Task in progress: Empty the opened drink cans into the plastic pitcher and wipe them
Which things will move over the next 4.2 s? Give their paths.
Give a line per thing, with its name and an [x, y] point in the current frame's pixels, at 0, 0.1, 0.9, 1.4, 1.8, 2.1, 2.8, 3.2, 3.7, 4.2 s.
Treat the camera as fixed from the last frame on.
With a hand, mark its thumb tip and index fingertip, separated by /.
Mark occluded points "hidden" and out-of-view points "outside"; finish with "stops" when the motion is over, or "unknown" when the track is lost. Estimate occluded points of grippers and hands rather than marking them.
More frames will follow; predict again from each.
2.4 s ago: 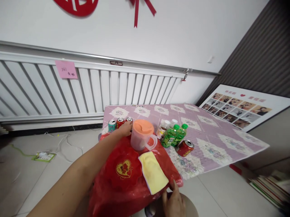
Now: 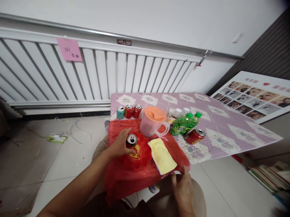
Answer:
plastic pitcher with orange lid: [152, 122] [152, 122] [152, 122] [152, 122] [152, 121] [158, 113] [168, 132] [164, 142] [160, 142] [159, 143]
right hand: [174, 171]/[182, 165] [174, 171]/[182, 165] [174, 145]/[178, 140] [169, 125]/[163, 128] [166, 118]/[164, 124] [176, 110]/[174, 119] [188, 123]/[191, 135] [178, 130]/[179, 137] [170, 128]/[172, 134] [164, 126]/[170, 134]

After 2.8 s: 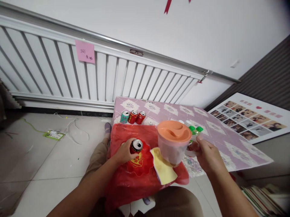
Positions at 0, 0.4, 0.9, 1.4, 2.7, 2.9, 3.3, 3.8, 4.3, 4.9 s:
plastic pitcher with orange lid: [174, 143] [169, 152] [165, 152] [163, 152] [160, 148] stops
right hand: [195, 137]/[196, 149] [186, 142]/[186, 149] [178, 139]/[178, 145] [172, 137]/[177, 145] [165, 134]/[168, 138] [165, 134]/[168, 138] [163, 133]/[166, 137] [161, 133]/[165, 136] stops

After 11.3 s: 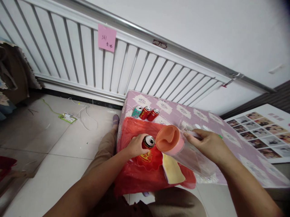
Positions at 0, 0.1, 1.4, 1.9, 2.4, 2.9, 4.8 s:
plastic pitcher with orange lid: [184, 150] [184, 150] [184, 150] [184, 150] [184, 151] [184, 151] [176, 125]
right hand: [183, 134]/[188, 139] [183, 134]/[188, 140] [183, 134]/[187, 139] [183, 134]/[188, 139] [183, 134]/[188, 139] [183, 134]/[188, 140] [190, 131]/[185, 134]

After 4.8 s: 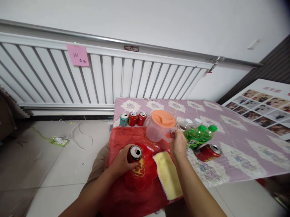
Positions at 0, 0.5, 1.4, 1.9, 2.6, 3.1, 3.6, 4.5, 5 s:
yellow cleaning cloth: [168, 175] [168, 175] [167, 168] [161, 161] [150, 148] [152, 153] [149, 163] [149, 166] [149, 166]
right hand: [176, 130]/[173, 133] [178, 142]/[178, 139] [164, 171]/[166, 159] unknown

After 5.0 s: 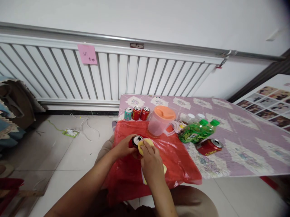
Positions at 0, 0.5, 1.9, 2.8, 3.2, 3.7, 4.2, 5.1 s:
yellow cleaning cloth: [150, 152] [150, 152] [149, 153] [146, 154] [147, 154] [147, 154] [156, 159] [145, 157]
right hand: [147, 157]/[140, 145] [148, 157]/[140, 145] [148, 157]/[140, 145] [146, 160]/[138, 146] [147, 159]/[139, 147] [147, 159]/[139, 147] [158, 159]/[151, 148] [148, 160]/[143, 148]

